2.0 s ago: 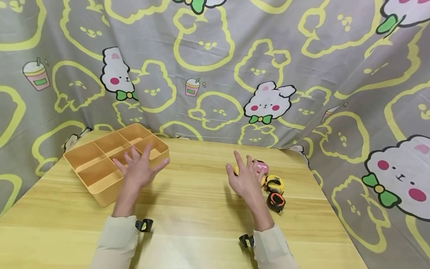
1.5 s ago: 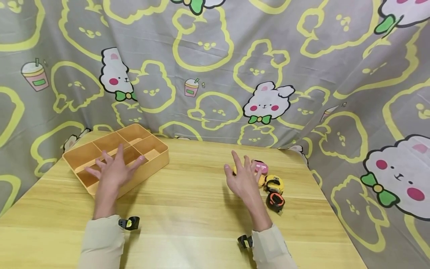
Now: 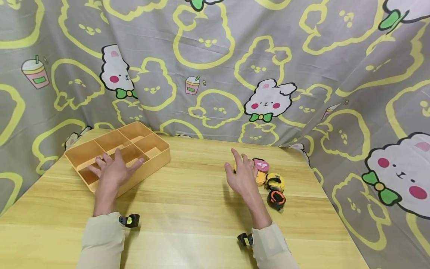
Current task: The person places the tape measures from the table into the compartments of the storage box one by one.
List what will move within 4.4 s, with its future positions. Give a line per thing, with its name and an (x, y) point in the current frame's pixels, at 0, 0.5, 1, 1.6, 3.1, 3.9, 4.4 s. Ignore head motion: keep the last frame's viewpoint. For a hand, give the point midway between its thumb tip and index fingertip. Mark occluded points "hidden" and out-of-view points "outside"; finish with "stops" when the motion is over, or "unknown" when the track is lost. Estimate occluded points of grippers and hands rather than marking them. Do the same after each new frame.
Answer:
orange six-compartment storage box: (118, 159) (138, 159) (158, 160) (188, 166) (198, 171) stops
left hand: (130, 154) (145, 158) (163, 161) (188, 169) (197, 174) (191, 161) (153, 146)
right hand: (230, 156) (230, 157) (226, 158) (226, 159) (235, 166) stops

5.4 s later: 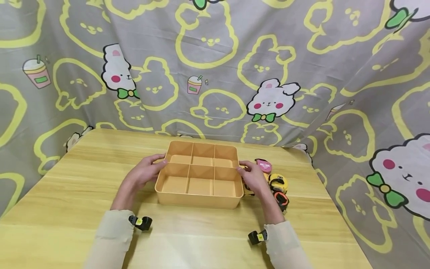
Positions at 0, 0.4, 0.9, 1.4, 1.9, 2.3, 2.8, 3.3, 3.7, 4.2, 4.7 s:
right hand: (239, 165) (239, 169) (239, 170) (239, 171) (240, 174) (241, 174) (241, 173) (246, 168) (246, 177) (246, 186) (246, 188)

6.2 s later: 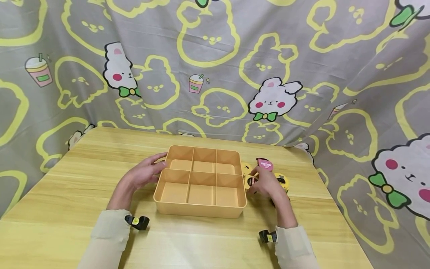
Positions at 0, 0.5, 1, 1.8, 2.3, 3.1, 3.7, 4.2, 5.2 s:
yellow tape measure with round black label: (251, 182) (254, 172) (255, 160) (228, 146) (203, 143) (183, 147) (180, 154) (179, 158) (178, 159)
right hand: (251, 186) (252, 173) (252, 162) (226, 147) (201, 144) (180, 149) (178, 155) (176, 159) (178, 161)

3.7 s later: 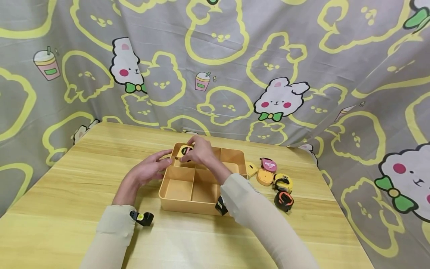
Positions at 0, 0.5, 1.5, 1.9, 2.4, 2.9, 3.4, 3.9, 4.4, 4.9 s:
yellow tape measure with round black label: (186, 152) (184, 155) (184, 157) (184, 157) (184, 158) (182, 161) stops
right hand: (184, 153) (182, 157) (183, 159) (184, 159) (184, 159) (184, 159) (184, 158) (184, 153) (188, 153) (201, 150)

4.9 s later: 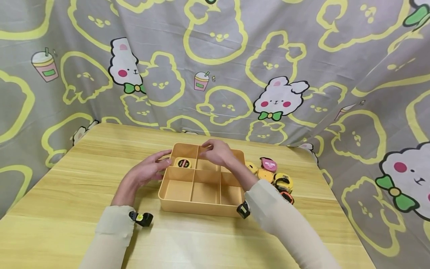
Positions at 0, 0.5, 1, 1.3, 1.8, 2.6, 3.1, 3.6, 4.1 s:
right hand: (200, 151) (220, 147) (242, 149) (251, 154) (252, 163) stops

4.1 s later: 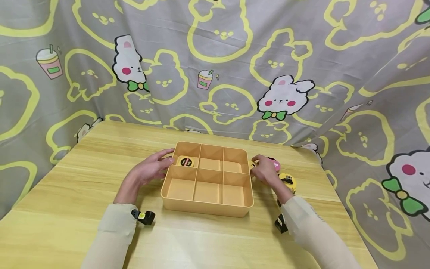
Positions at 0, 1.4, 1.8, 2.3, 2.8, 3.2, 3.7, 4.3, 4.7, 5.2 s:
round yellow tape measure with small black mark: (255, 164) (256, 152) (253, 149) (241, 151) (227, 154) (216, 156) (203, 163) (185, 172) (178, 177) (178, 179)
right hand: (254, 166) (257, 153) (254, 149) (241, 150) (226, 154) (214, 156) (200, 165) (183, 174) (175, 182) (175, 183)

